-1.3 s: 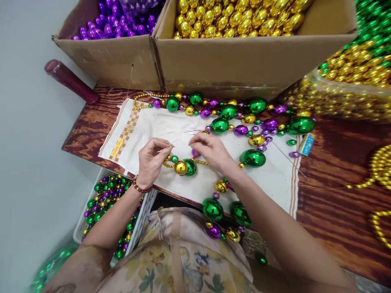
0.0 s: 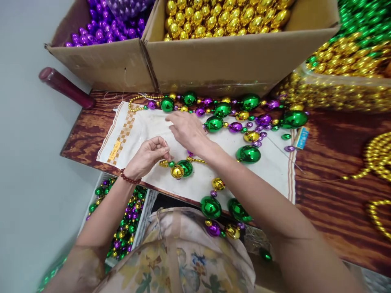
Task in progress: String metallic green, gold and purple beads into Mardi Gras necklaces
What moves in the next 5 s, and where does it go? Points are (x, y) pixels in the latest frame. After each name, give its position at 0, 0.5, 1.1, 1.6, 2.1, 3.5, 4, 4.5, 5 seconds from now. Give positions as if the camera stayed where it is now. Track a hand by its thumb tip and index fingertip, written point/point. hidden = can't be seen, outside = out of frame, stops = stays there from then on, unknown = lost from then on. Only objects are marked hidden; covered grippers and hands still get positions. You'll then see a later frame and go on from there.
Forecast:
green, gold and purple bead necklace: (218, 184) (217, 183) (216, 184) (216, 184) (217, 183) (206, 171) (208, 174) (206, 176) (210, 178)
pink thread snips: (190, 130) (190, 130) (190, 130) (190, 130) (190, 130) (191, 132) (174, 148) (168, 153) (169, 153)
left hand: (172, 147)/(167, 149) (170, 150)/(164, 150) (169, 151)/(164, 151) (166, 144)/(161, 146) (167, 145)/(160, 147) (165, 138)/(159, 141) stops
right hand: (172, 126)/(167, 126) (178, 153)/(179, 160) (170, 149)/(167, 149) (174, 146)/(175, 148) (185, 143)/(190, 142) (193, 130)/(193, 131) (174, 150)/(172, 151) (166, 155)/(166, 160) (169, 154)/(170, 159)

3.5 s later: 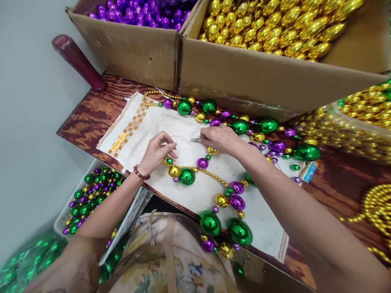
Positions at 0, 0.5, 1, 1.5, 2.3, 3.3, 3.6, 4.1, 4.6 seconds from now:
green, gold and purple bead necklace: (217, 187) (219, 192) (218, 194) (220, 196) (261, 193) (220, 189) (217, 187) (215, 189) (224, 182)
pink thread snips: (202, 140) (185, 154) (178, 159) (179, 159) (285, 197) (285, 202) stops
blue lighter: (310, 173) (310, 173) (310, 173) (310, 173) (310, 173) (310, 171) (313, 172) (219, 179) (222, 175)
left hand: (180, 143)/(171, 144) (176, 143)/(168, 143) (178, 143)/(169, 145) (177, 143)/(169, 144) (300, 221)/(288, 222) (177, 185)/(178, 178) (167, 181)/(167, 172) (167, 191)/(167, 178) (176, 143)/(173, 130)
right hand: (204, 138)/(204, 139) (185, 157)/(181, 156) (176, 161)/(174, 165) (179, 160)/(178, 165) (285, 201)/(283, 195) (319, 174)/(320, 180) (311, 166)/(318, 176) (220, 181)/(222, 182) (223, 176)/(223, 178)

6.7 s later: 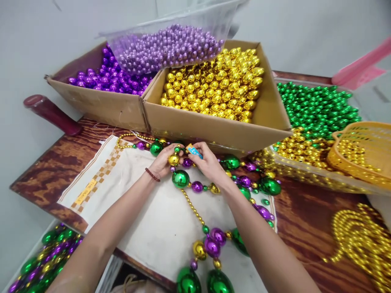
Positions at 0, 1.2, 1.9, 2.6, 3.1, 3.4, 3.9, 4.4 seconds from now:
green, gold and purple bead necklace: (205, 220) (207, 221) (207, 221) (213, 223) stops
blue lighter: (194, 151) (191, 143) hidden hidden hidden hidden hidden hidden
left hand: (181, 147)/(182, 148) (187, 144)/(187, 144) (188, 143)/(187, 144) (200, 147)/(202, 148) (201, 149)/(203, 148) (200, 148)/(203, 148) (204, 149)/(209, 149) (206, 151)/(210, 150)
right hand: (189, 155)/(191, 150) (193, 134)/(189, 147) (192, 136)/(193, 146) (209, 139)/(206, 149) (210, 139)/(206, 150) (206, 140)/(206, 151) (216, 142)/(211, 152) (216, 141)/(211, 151)

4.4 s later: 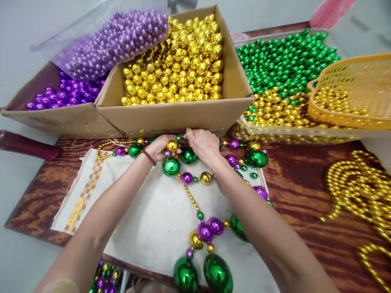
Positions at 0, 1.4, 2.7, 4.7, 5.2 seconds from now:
green, gold and purple bead necklace: (200, 213) (209, 226) outside hidden (217, 281)
blue lighter: hidden (297, 159) (267, 176) stops
left hand: (181, 140)/(184, 139) (170, 148)/(173, 150) outside/(112, 289) (127, 278)/(137, 249) (33, 283)/(62, 254)
right hand: (187, 128)/(189, 138) (284, 162)/(283, 160) unknown

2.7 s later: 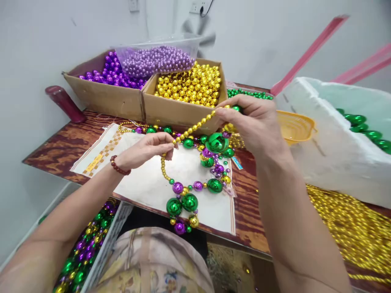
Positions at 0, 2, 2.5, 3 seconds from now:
green, gold and purple bead necklace: (192, 177) (280, 91) (213, 152) (193, 167)
left hand: (176, 146)/(176, 148) (155, 181)/(157, 177) (97, 173)/(104, 171) (97, 178)/(98, 174)

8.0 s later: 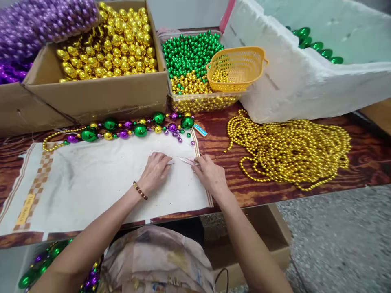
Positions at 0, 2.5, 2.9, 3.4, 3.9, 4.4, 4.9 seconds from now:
strand of small gold beads: (229, 146) hidden (225, 170) (220, 167) (219, 168) (223, 168) (227, 167)
long thin beading needle: hidden (112, 196) (172, 180) (172, 172) (173, 176) hidden hidden
left hand: (169, 164)/(174, 161) (120, 193)/(119, 199) (177, 180)/(174, 184) (174, 176)/(173, 178) (174, 179)/(175, 182) (174, 179)/(173, 182) (189, 182)/(187, 186)

